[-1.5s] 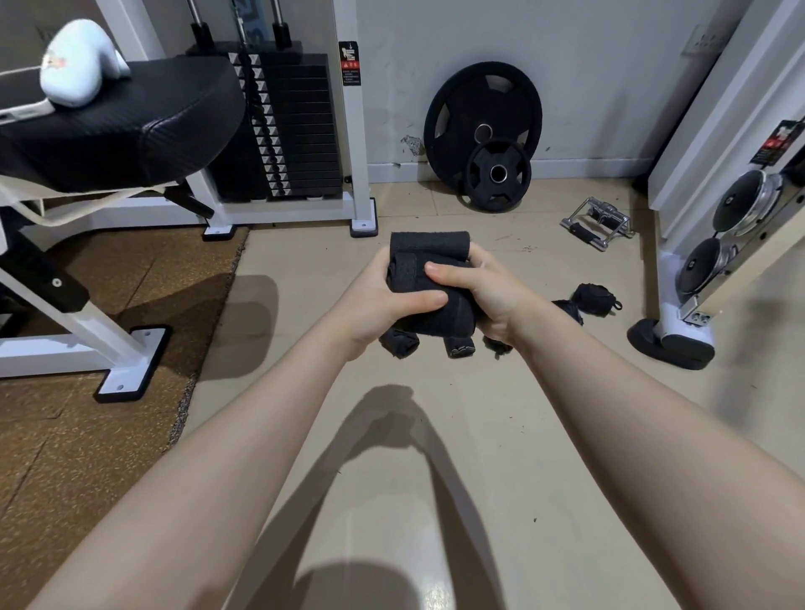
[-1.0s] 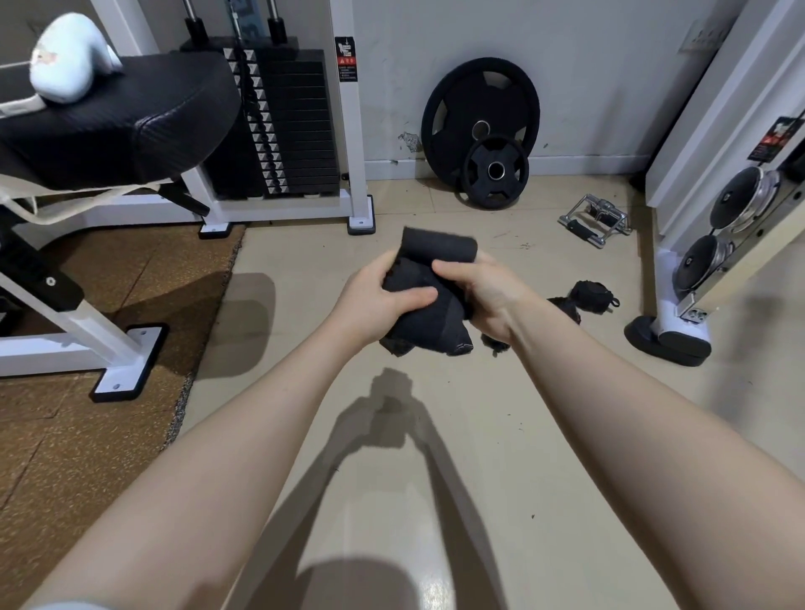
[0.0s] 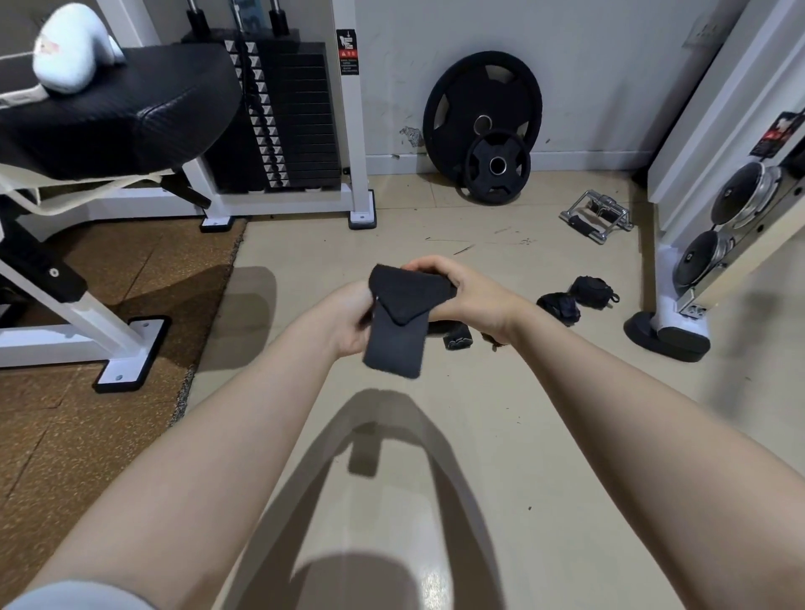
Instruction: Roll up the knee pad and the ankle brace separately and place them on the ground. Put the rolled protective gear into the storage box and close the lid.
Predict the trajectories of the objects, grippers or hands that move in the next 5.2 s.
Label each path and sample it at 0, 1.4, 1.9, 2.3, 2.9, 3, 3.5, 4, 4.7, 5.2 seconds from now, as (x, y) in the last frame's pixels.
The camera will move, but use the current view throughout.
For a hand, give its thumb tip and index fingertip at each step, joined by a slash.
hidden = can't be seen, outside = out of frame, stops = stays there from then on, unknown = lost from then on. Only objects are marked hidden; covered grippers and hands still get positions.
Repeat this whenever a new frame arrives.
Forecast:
large black knee pad wrap: (402, 308) (388, 318) (403, 281) (407, 263) (412, 274) (416, 279) (355, 300) (342, 343) (351, 286) (351, 286)
left hand: (407, 294)/(413, 296) (380, 285)/(385, 288) (408, 293)/(395, 254) (403, 249)/(394, 245) (419, 251)/(401, 267) (411, 252)/(401, 274) (362, 297)/(348, 302) (341, 345)/(329, 355) (423, 117)/(430, 123) unknown
right hand: (412, 314)/(401, 279) (392, 293)/(374, 283) (419, 248)/(397, 253) (391, 308)/(411, 222) (390, 300)/(405, 258) (401, 297)/(409, 275) (385, 292)/(397, 276) (400, 329)/(401, 322) (516, 75)/(503, 83) unknown

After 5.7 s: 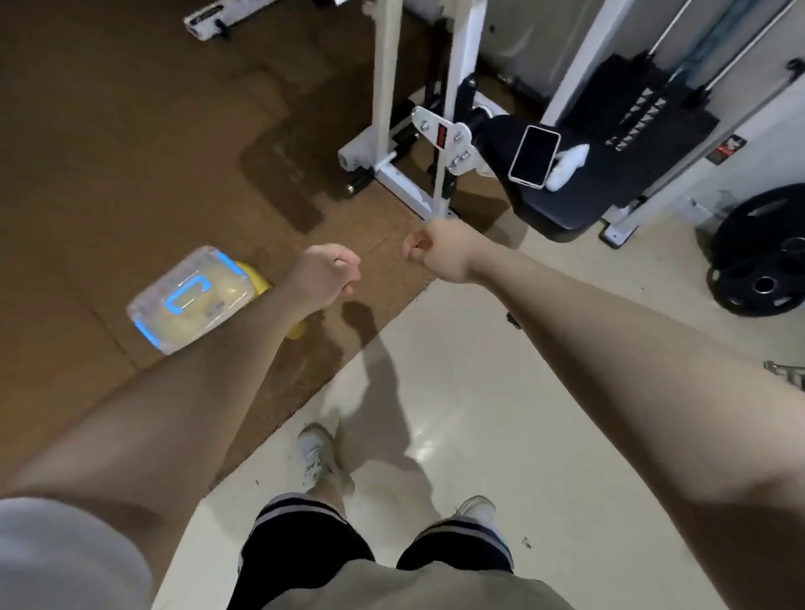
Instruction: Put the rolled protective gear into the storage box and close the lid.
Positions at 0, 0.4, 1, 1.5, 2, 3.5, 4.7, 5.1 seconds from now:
clear storage box with blue latches: (195, 306) (195, 306) (175, 296) (193, 305) (199, 308) (204, 307) (193, 298) (193, 298)
clear lid with blue handle: (191, 299) (191, 299) (178, 295) (196, 302) (203, 305) (188, 289) (319, 278) (334, 279)
left hand: (349, 269)/(360, 268) (123, 264)/(135, 257) (126, 308)/(105, 313) (142, 318)/(149, 325) (132, 335)/(146, 335) (135, 328)/(141, 322) (239, 262)/(245, 255) (332, 266)/(340, 264)
right hand: (409, 247)/(404, 251) (199, 235)/(203, 241) (209, 261)/(207, 250) (233, 270)/(248, 271) (252, 274)/(256, 277) (195, 301)/(196, 294) (313, 284)/(321, 278) (345, 275)/(342, 276)

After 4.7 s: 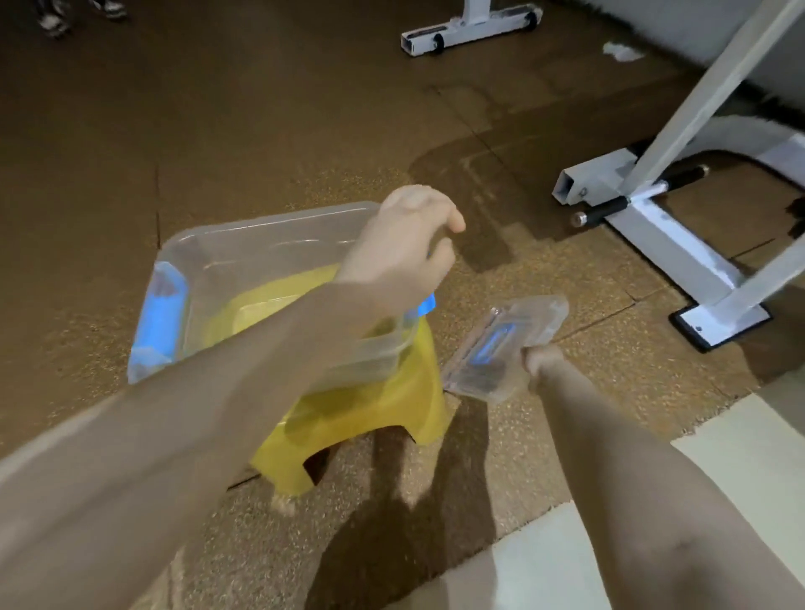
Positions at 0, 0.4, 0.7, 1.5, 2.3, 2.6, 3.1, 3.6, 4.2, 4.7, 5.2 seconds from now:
rolled black wrap: hidden hidden outside outside outside outside hidden hidden outside (197, 254) (197, 255)
rolled black wrap with loop: hidden hidden outside outside outside hidden hidden hidden outside (257, 260) (263, 257)
clear lid with blue handle: (503, 347) (523, 357) stops
left hand: (439, 244)/(452, 237) (689, 329)/(702, 332) outside unknown
right hand: (516, 357)/(527, 348) (708, 368)/(689, 365) outside unknown

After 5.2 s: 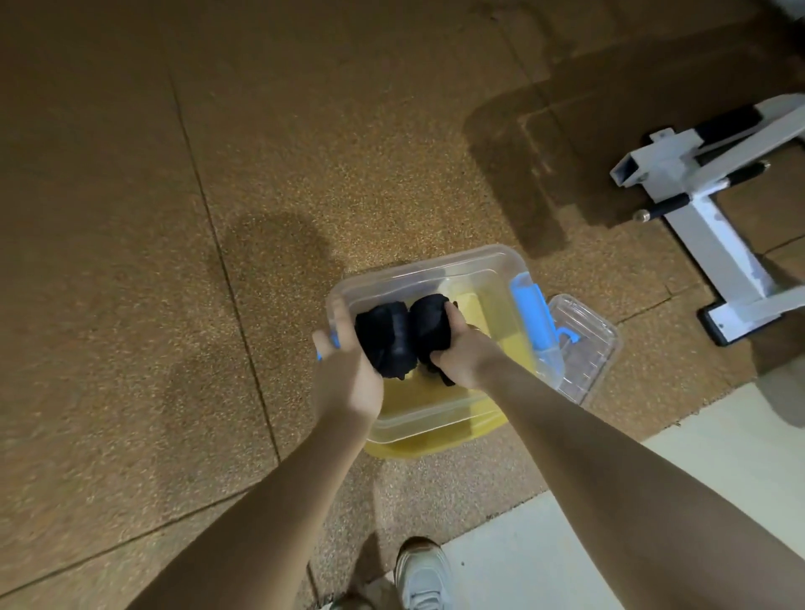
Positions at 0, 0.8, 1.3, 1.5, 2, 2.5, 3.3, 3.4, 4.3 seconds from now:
small black roll with striped edge: outside outside outside outside outside outside outside hidden (436, 352)
rolled black brace with tab: outside outside outside outside outside outside outside hidden (604, 325)
rolled black wrap: (386, 338) (437, 353) stops
rolled black wrap with loop: (431, 330) (484, 337) stops
left hand: (354, 357)/(331, 293) outside outside outside outside outside outside unknown
right hand: (440, 347)/(449, 294) outside outside outside outside outside unknown

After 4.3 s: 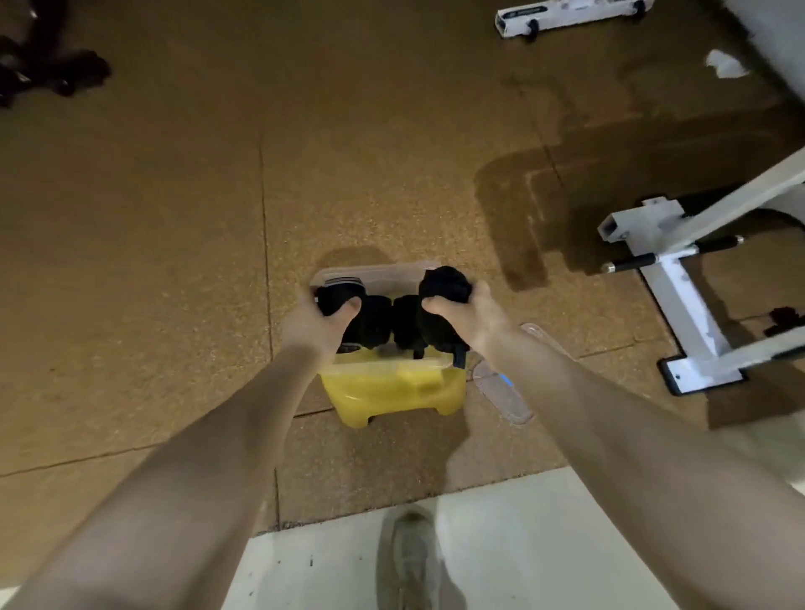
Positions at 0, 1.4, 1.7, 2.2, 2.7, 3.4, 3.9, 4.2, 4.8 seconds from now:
small black roll with striped edge: (340, 302) hidden (366, 343) stops
rolled black brace with tab: (444, 306) hidden (406, 341) stops
rolled black wrap: (371, 321) (361, 312) (364, 311) (372, 306) (363, 301) (371, 316) (379, 333) hidden hidden
rolled black wrap with loop: (407, 321) (408, 310) (410, 311) (402, 306) (394, 305) (405, 302) (405, 302) hidden hidden
left hand: (355, 297)/(326, 293) (382, 342)/(374, 341) (379, 322)/(345, 317) (369, 332)/(359, 289) (359, 317)/(365, 278) (375, 319)/(376, 279) (595, 407)/(630, 364) outside outside
right hand: (423, 295)/(454, 291) (379, 344)/(385, 332) (403, 316)/(430, 310) (416, 312)/(413, 293) (394, 308)/(399, 290) (395, 312)/(404, 294) (637, 445)/(635, 408) outside outside

